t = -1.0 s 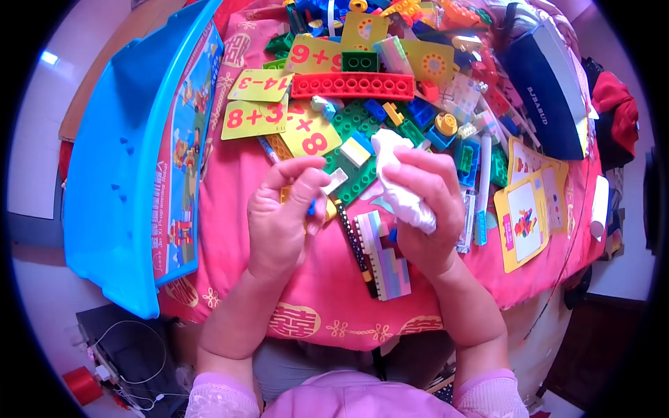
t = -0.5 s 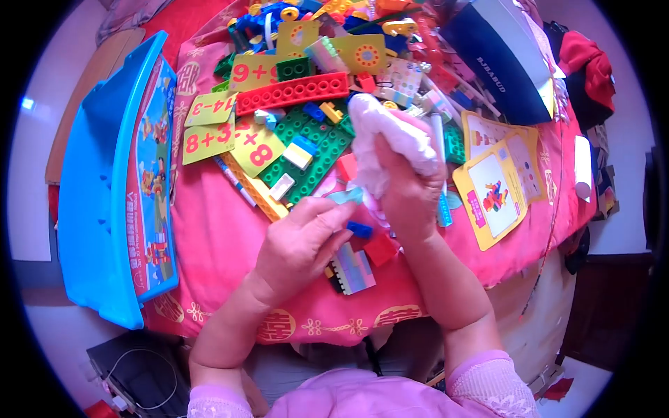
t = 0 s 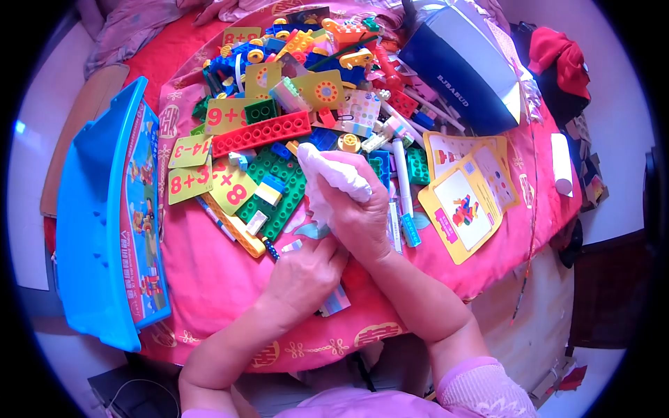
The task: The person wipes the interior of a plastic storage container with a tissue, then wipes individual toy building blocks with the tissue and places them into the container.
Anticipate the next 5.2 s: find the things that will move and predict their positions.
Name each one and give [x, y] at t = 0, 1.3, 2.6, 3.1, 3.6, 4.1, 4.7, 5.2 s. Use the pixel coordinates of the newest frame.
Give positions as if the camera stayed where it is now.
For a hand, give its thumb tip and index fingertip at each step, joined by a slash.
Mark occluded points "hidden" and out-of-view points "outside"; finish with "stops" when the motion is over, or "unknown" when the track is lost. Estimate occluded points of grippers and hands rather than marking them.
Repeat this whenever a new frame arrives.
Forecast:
crumpled white tissue: [330, 178] [286, 224] [322, 196] [319, 196] [295, 212] [266, 230] [273, 231] [262, 242]
small white block: [256, 223] [256, 223] [256, 223] [256, 223] [265, 210] [255, 220] [243, 233] hidden
left hand: [332, 266]/[341, 249] [208, 199]/[224, 195] [98, 239]/[101, 223] [254, 233]/[250, 210] [255, 214]/[267, 200] [243, 221]/[257, 204] [229, 226]/[246, 215] [239, 238]/[259, 221]
right hand: [319, 178]/[322, 158] [289, 238]/[280, 225] [310, 197]/[308, 182] [306, 203]/[304, 184] [292, 222]/[282, 200] [273, 246]/[253, 222] [273, 245]/[257, 220] [266, 254]/[244, 230]

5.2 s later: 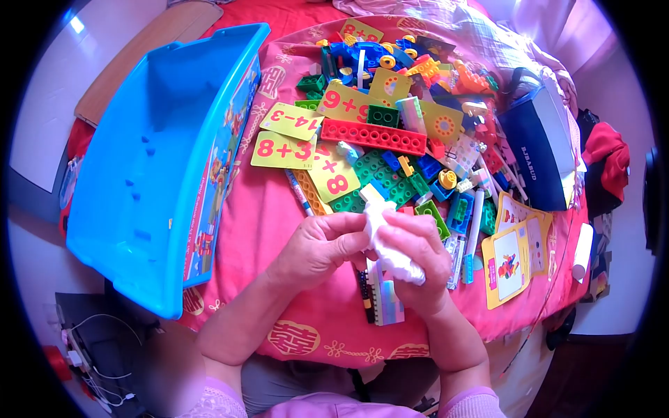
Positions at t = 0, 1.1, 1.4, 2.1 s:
crumpled white tissue: [389, 245] [388, 249] [379, 250] [405, 284]
left hand: [361, 233]/[378, 222] [361, 243]/[364, 229] [337, 210]/[348, 200] [351, 230]/[341, 209]
right hand: [379, 256]/[384, 229] [379, 250]/[382, 233] [376, 259]/[370, 237] [397, 287]/[392, 258]

